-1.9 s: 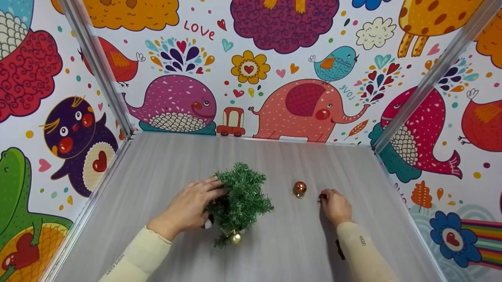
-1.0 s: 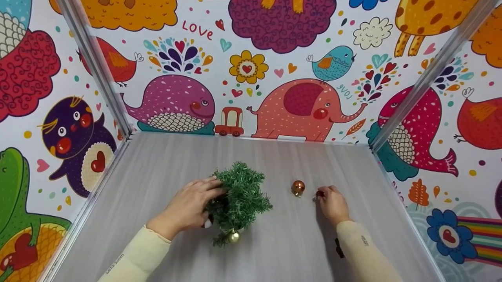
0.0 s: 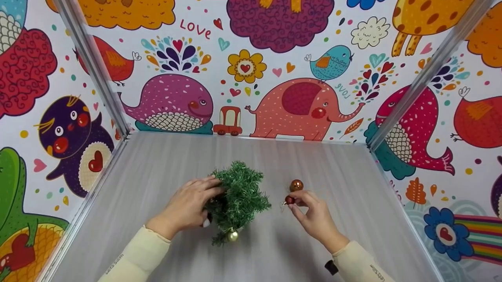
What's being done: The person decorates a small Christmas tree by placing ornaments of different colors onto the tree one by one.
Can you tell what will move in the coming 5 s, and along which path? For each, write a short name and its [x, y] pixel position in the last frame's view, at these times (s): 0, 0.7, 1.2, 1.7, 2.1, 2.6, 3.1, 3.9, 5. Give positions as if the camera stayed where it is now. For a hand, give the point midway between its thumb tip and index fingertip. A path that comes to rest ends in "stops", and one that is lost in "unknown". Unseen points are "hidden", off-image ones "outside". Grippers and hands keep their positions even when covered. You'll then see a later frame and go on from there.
small dark red ball ornament: [289, 201] [271, 212] [268, 213] [266, 213] [263, 214] [262, 218] [263, 226] [252, 235] [254, 226]
left hand: [212, 203] [213, 203] [218, 203] [232, 218] [248, 227] [247, 220] [250, 221] [254, 220] [251, 216]
right hand: [289, 205] [271, 217] [268, 218] [265, 217] [262, 220] [262, 223] [262, 228] [256, 227] [257, 220]

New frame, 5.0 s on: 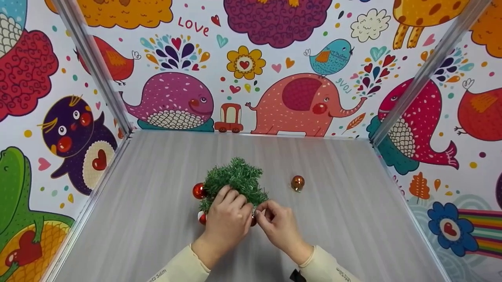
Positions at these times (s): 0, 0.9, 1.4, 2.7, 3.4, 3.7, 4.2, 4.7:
right hand: [257, 216] [252, 220] [253, 219] [252, 219] [252, 216] [252, 217] [250, 222] [250, 223]

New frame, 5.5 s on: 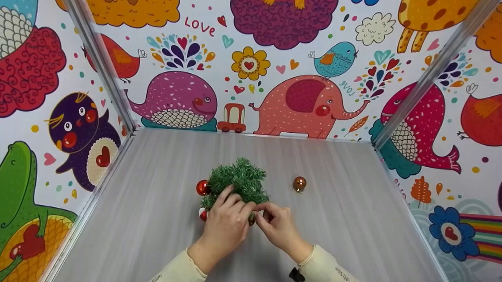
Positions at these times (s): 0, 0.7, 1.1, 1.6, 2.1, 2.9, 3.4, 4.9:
small dark red ball ornament: [252, 222] hidden hidden [248, 223] [246, 213] stops
right hand: [254, 216] [253, 217] [253, 221] [256, 217] [271, 216] [288, 217] [297, 210] [300, 185]

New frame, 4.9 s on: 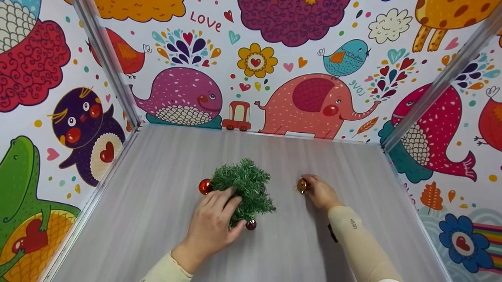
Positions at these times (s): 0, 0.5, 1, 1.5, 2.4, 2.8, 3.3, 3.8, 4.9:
copper ball ornament: [303, 185] [304, 185] [304, 184] [304, 184] [304, 185] [304, 185] [304, 185] [304, 187] [288, 204]
left hand: [243, 213] [243, 212] [240, 212] [237, 212] [229, 214] [226, 213] stops
right hand: [305, 187] [304, 187] [304, 187] [305, 188] [304, 187] [305, 187] [304, 187] [305, 189] [288, 208]

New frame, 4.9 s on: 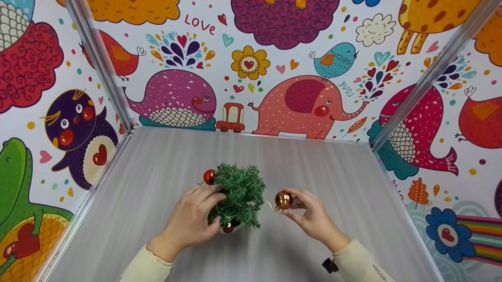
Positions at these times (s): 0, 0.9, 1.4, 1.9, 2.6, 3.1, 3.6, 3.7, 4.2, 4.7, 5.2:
copper ball ornament: [284, 199] [269, 212] [265, 216] [265, 221] [240, 243] [242, 239] [245, 236] [247, 235] stops
left hand: [222, 210] [226, 211] [245, 219] [243, 225] stops
right hand: [283, 205] [268, 219] [265, 220] [265, 225] [263, 233] [258, 230] [250, 230] [250, 230] [257, 228] [259, 226] [259, 225]

